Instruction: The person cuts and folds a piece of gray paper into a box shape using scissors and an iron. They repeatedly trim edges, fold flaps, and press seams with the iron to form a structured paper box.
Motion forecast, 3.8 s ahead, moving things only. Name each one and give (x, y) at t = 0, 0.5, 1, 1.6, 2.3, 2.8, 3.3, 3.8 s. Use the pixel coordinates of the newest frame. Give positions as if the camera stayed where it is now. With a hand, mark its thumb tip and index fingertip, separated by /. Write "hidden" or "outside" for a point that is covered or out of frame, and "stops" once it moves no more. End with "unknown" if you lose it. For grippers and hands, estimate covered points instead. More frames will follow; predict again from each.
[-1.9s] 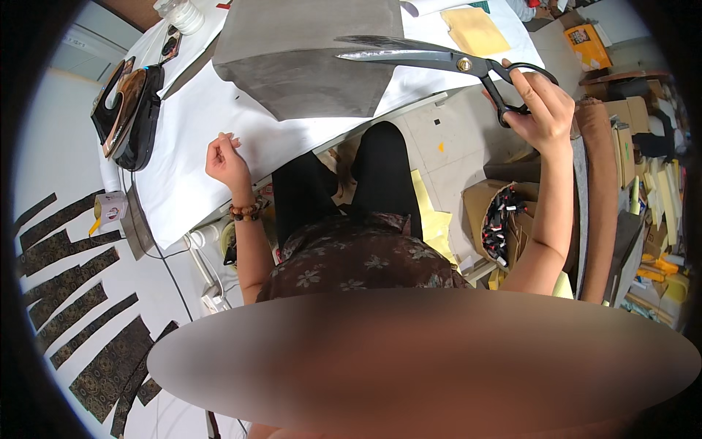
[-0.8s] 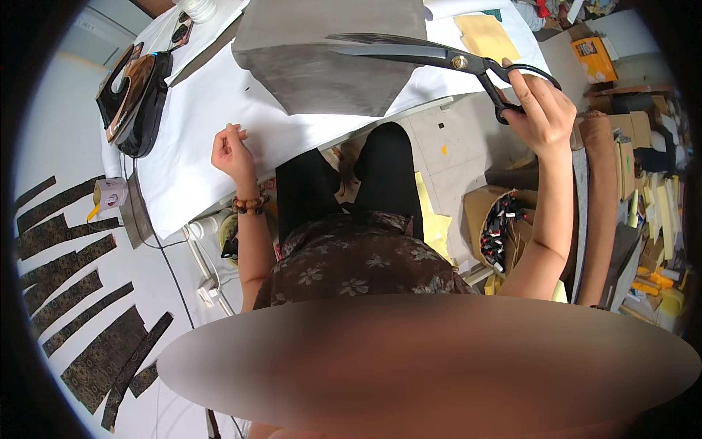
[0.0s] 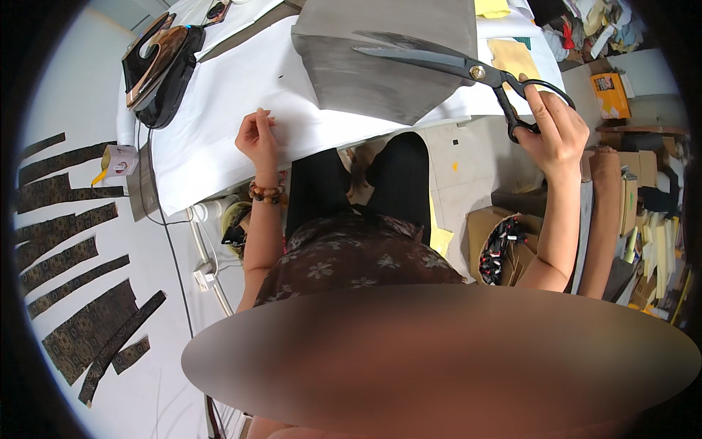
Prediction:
large black scissors: (476, 71) (474, 62) (489, 78) (455, 68) (444, 96) stops
gray paper-covered box: (382, 53) (382, 53) (376, 23) (383, 39) (367, 24) outside (365, 29) (355, 81)
black and copper iron: (154, 57) (154, 57) (154, 57) (154, 57) (154, 57) (165, 61) (195, 43) (326, 3)
left hand: (258, 111)/(267, 113) (262, 110)/(270, 112) (439, 103)/(443, 46) (462, 182)/(486, 167) (307, 65)/(306, 51) (320, 67)/(312, 40) (313, 65)/(314, 49) (303, 52)/(305, 35)
right hand: (528, 121)/(524, 83) (521, 109)/(520, 76) (490, 112)/(500, 104) (464, 95)/(470, 84) outside (161, 45)/(150, 48) unknown

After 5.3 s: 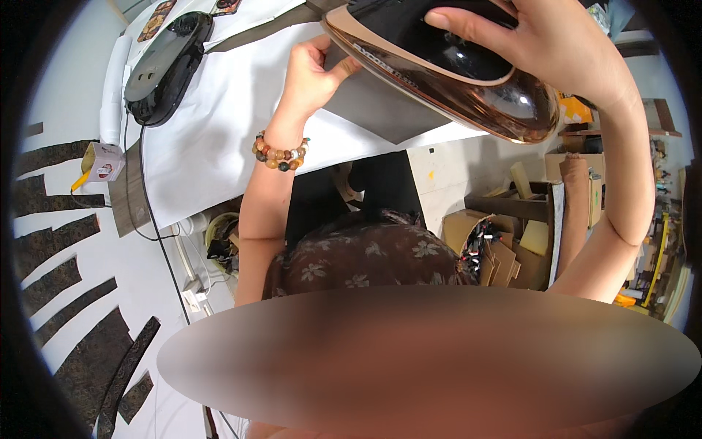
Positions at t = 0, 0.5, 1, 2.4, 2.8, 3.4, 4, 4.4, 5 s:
gray paper-covered box: (384, 106) (393, 77) (385, 82) (386, 98) (405, 71) (420, 65) stops
black and copper iron: (444, 66) (520, 80) (511, 99) (446, 69) (537, 84) (520, 165) (516, 160) (546, 139) hidden
left hand: (364, 60)/(360, 47) (356, 57)/(350, 41) (349, 59)/(344, 36) (369, 58)/(368, 44) (356, 48)/(341, 18) (388, 93)/(398, 55) (430, 136)/(445, 107) (443, 161)/(468, 138) (365, 133)/(344, 99)
right hand: (444, 24)/outside (528, 22)/outside (525, 52)/(523, 13) (460, 38)/outside (569, 45)/(568, 19) (543, 182)/(555, 161) (533, 171)/(547, 153) (565, 164)/(581, 148) unknown

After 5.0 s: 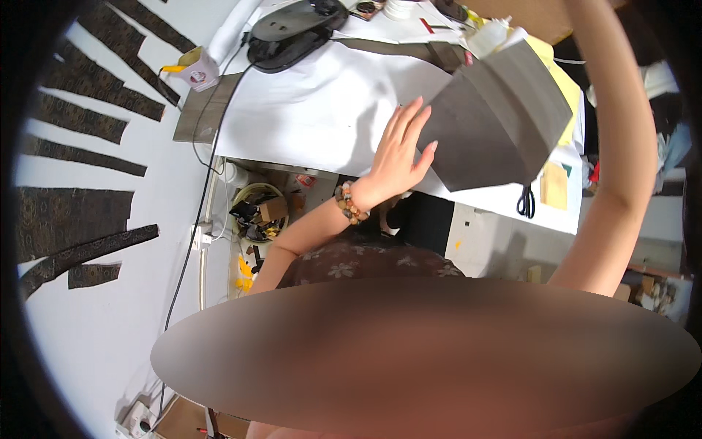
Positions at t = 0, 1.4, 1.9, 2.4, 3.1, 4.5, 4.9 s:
large black scissors: (526, 198) (514, 180) (495, 176) (495, 213) (495, 219) (518, 219) (518, 219)
gray paper-covered box: (494, 119) (494, 119) (467, 131) (461, 152) (460, 158) (453, 158) (454, 159)
left hand: (432, 145)/(430, 109) (401, 173)/(415, 171) (459, 163)/(482, 152) (456, 169)/(473, 168) (462, 189)/(464, 186) (465, 170)/(463, 167) (467, 170)/(464, 167)
right hand: outside (512, 211)/(519, 207) (495, 210)/(505, 202) (490, 262)/(496, 247) (493, 284)/(497, 255) (509, 279)/(516, 246) (511, 278)/(516, 247)

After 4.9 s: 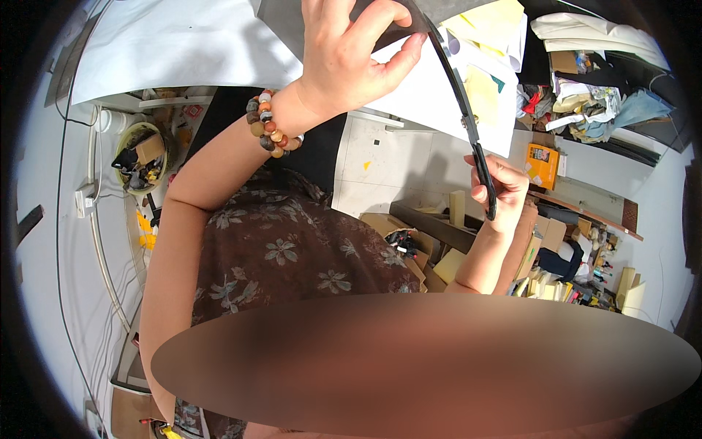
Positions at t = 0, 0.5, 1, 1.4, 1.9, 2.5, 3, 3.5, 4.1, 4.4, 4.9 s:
large black scissors: (469, 123) (480, 131) (499, 15) (550, 76) (457, 134) (434, 113) (428, 104) (429, 101) (430, 99) (432, 99) (456, 110)
gray paper-covered box: (384, 16) (383, 13) outside outside (462, 6) (456, 35) (446, 35) (444, 32) stops
left hand: (404, 31)/(399, 20) (348, 3)/outside outside (395, 25)/(372, 12) (471, 59)/(487, 57) (481, 45)/(495, 54) (473, 33)/(488, 43) stops
right hand: (466, 194)/(472, 154) (470, 193)/(477, 159) (455, 50)/(457, 31) (515, 82)/(514, 80) (439, 183)/(417, 153) (415, 162)/(387, 145) (407, 152)/(384, 138) (409, 150)/(382, 135) (410, 146)/(384, 132) (414, 146)/(384, 132) (435, 154)/(407, 165)

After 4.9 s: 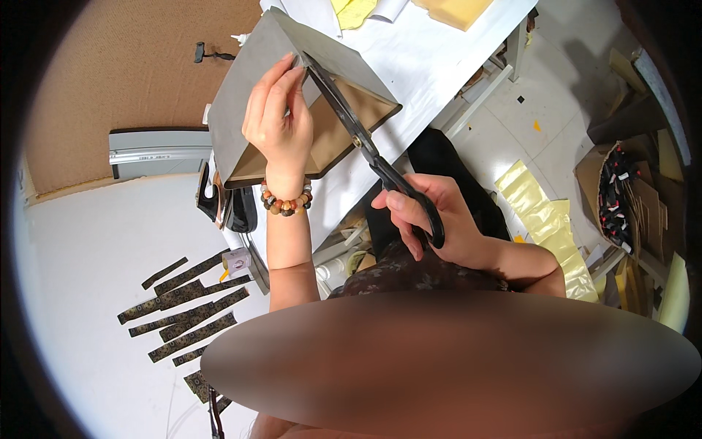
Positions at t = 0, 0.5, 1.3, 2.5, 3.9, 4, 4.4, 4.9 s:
large black scissors: (362, 138) (360, 139) (411, 83) outside (340, 7) (337, 7) (340, 5) (331, 6)
gray paper-covered box: (307, 103) (306, 103) (286, 111) (272, 113) (283, 109) (280, 107) (267, 97) (267, 96)
left hand: (293, 78)/(298, 69) (292, 79)/(299, 68) (296, 85)/(283, 71) (290, 70)/(285, 67) (283, 58)/(294, 54) (269, 58)/(277, 52) (298, 93)/(295, 77) (305, 70)/(298, 58)
right hand: (386, 197)/(395, 219) (382, 198)/(408, 229) (397, 158)/(408, 150) (317, 67)/(342, 46) (313, 67)/(333, 44) (311, 67)/(332, 44) (316, 69)/(334, 45) (314, 59)/(333, 40)

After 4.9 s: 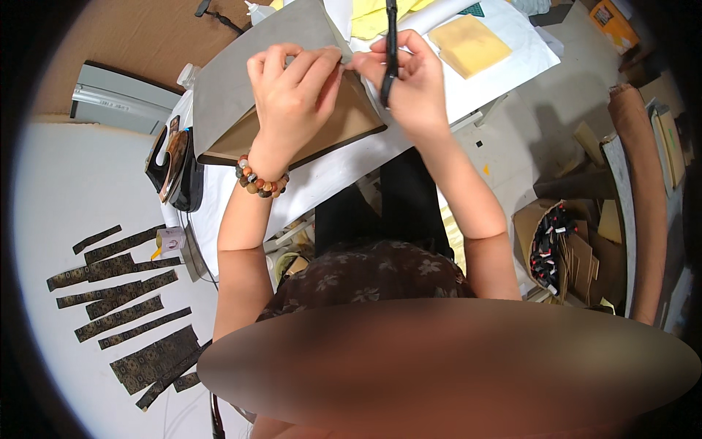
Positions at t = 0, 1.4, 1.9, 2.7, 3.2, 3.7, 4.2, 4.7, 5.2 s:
large black scissors: (392, 22) (446, 79) (449, 76) (451, 69) (463, 51) (446, 49) (439, 43) (432, 34) (430, 33)
gray paper-covered box: (287, 79) (307, 86) (307, 88) (302, 88) stops
left hand: (334, 68)/(336, 55) (321, 63)/(323, 57) (322, 62)/(322, 55) (320, 61)/(321, 53) (319, 62)/(318, 56) stops
right hand: (353, 63)/(374, 52) (504, 125)/(497, 87) (516, 123)/(501, 83) (515, 102)/(505, 71) (529, 90)/(515, 55) (511, 78)/(498, 40) (511, 69)/(488, 31) (509, 52)/(479, 16) (516, 50)/(484, 16)

